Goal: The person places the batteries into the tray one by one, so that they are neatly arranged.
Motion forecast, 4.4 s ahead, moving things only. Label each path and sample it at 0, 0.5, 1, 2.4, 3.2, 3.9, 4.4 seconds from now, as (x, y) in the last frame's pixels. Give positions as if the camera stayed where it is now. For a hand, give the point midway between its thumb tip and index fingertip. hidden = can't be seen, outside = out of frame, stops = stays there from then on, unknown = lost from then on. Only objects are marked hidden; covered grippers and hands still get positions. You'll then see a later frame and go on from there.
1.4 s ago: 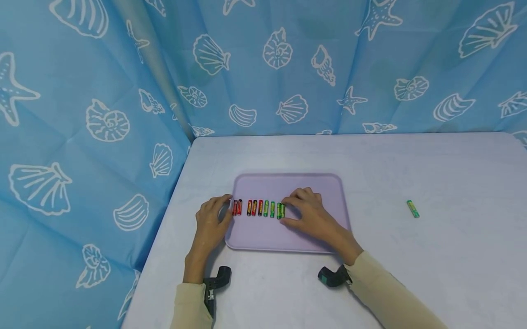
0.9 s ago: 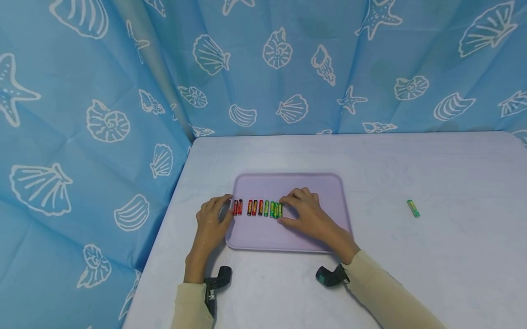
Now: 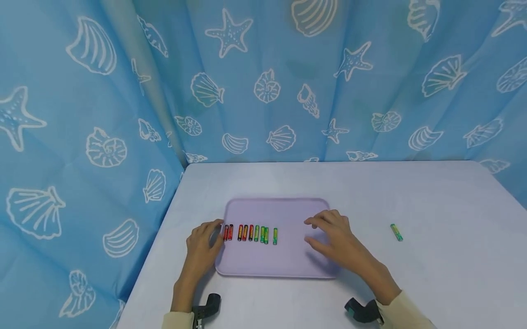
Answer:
green and yellow battery: (396, 232) (396, 232) (396, 232) (365, 231) (314, 238) (291, 236) (286, 236)
right hand: (308, 231) (364, 226) (397, 228) (364, 230) (315, 238) (293, 235) (288, 235)

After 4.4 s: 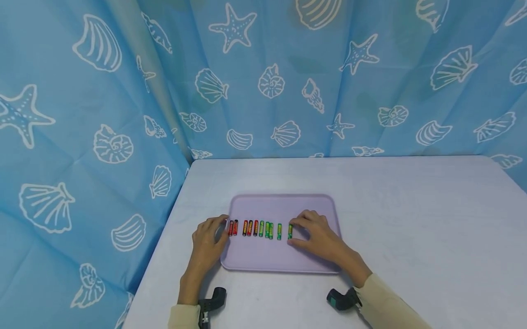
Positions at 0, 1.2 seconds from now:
right hand: (292, 231) (366, 222)

